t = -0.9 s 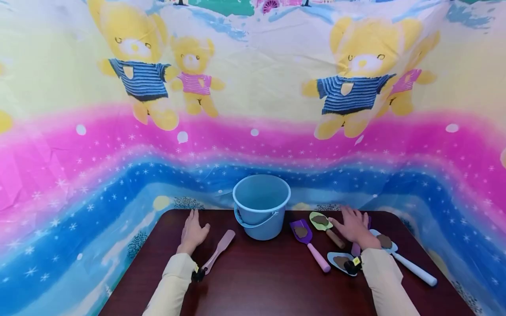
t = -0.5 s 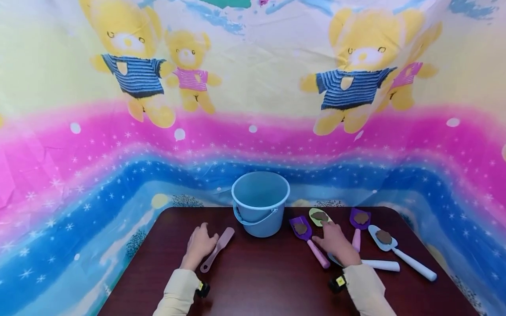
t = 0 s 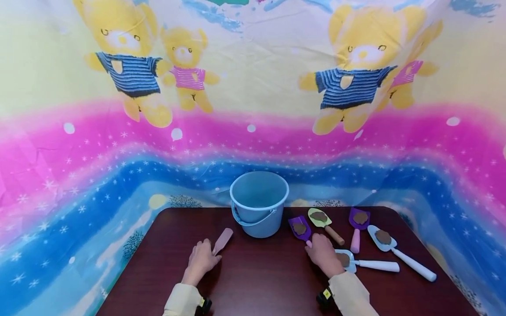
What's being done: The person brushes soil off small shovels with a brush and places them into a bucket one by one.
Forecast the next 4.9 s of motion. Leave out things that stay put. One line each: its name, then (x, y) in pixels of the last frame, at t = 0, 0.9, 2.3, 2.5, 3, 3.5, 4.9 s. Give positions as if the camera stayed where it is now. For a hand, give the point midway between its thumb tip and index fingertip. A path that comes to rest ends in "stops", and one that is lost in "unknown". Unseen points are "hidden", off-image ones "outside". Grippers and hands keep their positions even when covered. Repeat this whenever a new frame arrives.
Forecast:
pink brush: (217, 248) (218, 246) (264, 255) (268, 254) (273, 250) (272, 250) (255, 241)
purple shovel with pink handle: (306, 239) (305, 238) (292, 253) (289, 254) (287, 250) stops
flat brown soil piece: (299, 228) (299, 229) hidden hidden (273, 241) stops
left hand: (217, 255) (216, 253) (264, 263) (270, 263) (274, 259) (272, 261) (254, 253)
right hand: (312, 247) (311, 246) (304, 265) (301, 265) (298, 260) (297, 258) (303, 259)

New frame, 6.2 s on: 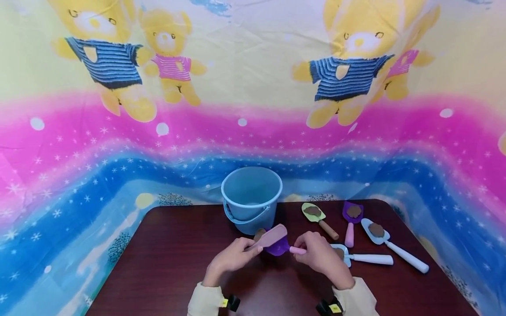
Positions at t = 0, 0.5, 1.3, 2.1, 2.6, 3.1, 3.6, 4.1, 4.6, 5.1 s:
pink brush: (262, 243) (269, 247) (262, 243) (246, 238) (243, 238) (251, 238) (266, 245) (267, 248) (265, 248) (256, 244)
flat brown soil piece: (260, 235) (260, 235) (258, 234) (261, 269) stops
left hand: (261, 255) (270, 259) (260, 258) (244, 252) (242, 251) (249, 252) (265, 259) (269, 258) (265, 257) (256, 256)

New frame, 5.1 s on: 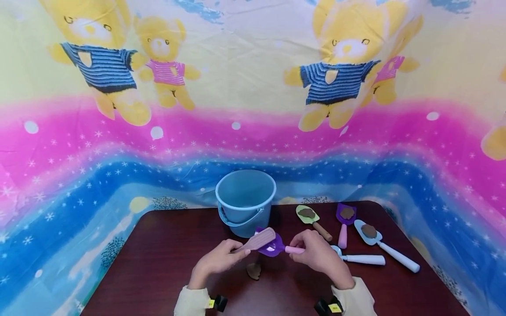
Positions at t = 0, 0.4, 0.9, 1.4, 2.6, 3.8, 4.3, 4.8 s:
pink brush: (250, 246) (245, 243) (238, 241) (237, 239) (233, 236) (233, 235) (237, 235) (243, 236)
purple shovel with pink handle: (281, 248) (281, 248) (282, 247) (282, 250) (273, 241) (276, 238) stops
flat brown soil piece: hidden hidden hidden hidden (249, 243) (253, 236) (256, 233) (255, 230)
left hand: (250, 258) (245, 256) (237, 254) (235, 253) (232, 251) (230, 249) (234, 250) (240, 251)
right hand: (292, 256) (293, 256) (294, 255) (295, 255) (287, 242) stops

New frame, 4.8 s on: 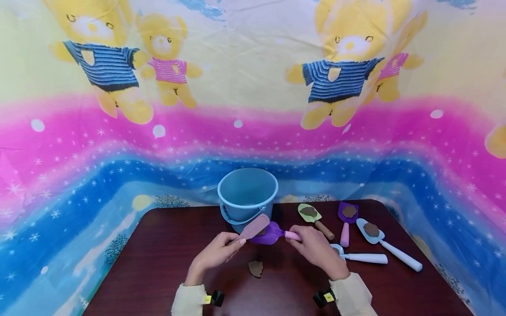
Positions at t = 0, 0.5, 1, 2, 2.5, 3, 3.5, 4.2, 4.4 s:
pink brush: (245, 234) (257, 235) (262, 237) (251, 239) (241, 237) (228, 234) (249, 235) (264, 241) (261, 241)
flat brown soil piece: (257, 228) (255, 225) (255, 226) (257, 225) (260, 247) (263, 270) stops
left hand: (243, 249) (256, 250) (260, 251) (249, 251) (239, 250) (228, 247) (245, 250) (262, 256) (260, 255)

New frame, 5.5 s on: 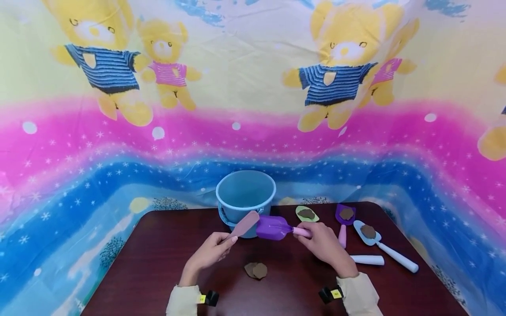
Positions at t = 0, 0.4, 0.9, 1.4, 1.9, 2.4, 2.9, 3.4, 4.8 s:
pink brush: (236, 233) (243, 234) (257, 239) (264, 242) (262, 241) (256, 239) (247, 236) (240, 235) (237, 234)
purple shovel with pink handle: (289, 229) (288, 231) (286, 233) (285, 235) (286, 234) (288, 232) (290, 231) (292, 229) (282, 191)
left hand: (236, 247) (240, 249) (254, 254) (261, 256) (260, 256) (254, 254) (243, 251) (239, 249) (235, 249)
right hand: (297, 236) (296, 238) (294, 240) (294, 241) (294, 240) (296, 239) (298, 237) (301, 235) (291, 197)

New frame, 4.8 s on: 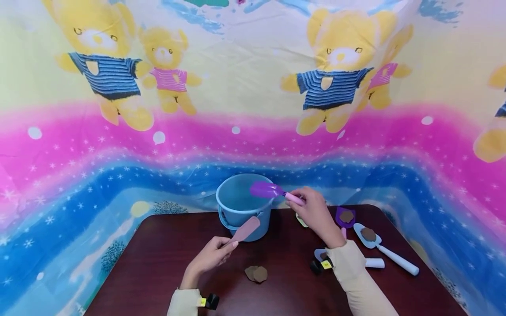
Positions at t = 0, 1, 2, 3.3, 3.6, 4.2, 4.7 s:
pink brush: (237, 237) (251, 247) (249, 245) stops
purple shovel with pink handle: (281, 193) (251, 195) (254, 206) stops
green shovel with wooden handle: (302, 220) hidden hidden (311, 223) (312, 223) (311, 223) (306, 228)
left hand: (235, 251) (249, 260) stops
right hand: (290, 200) (256, 196) (257, 204) (317, 232) (319, 237) (321, 231) (316, 236)

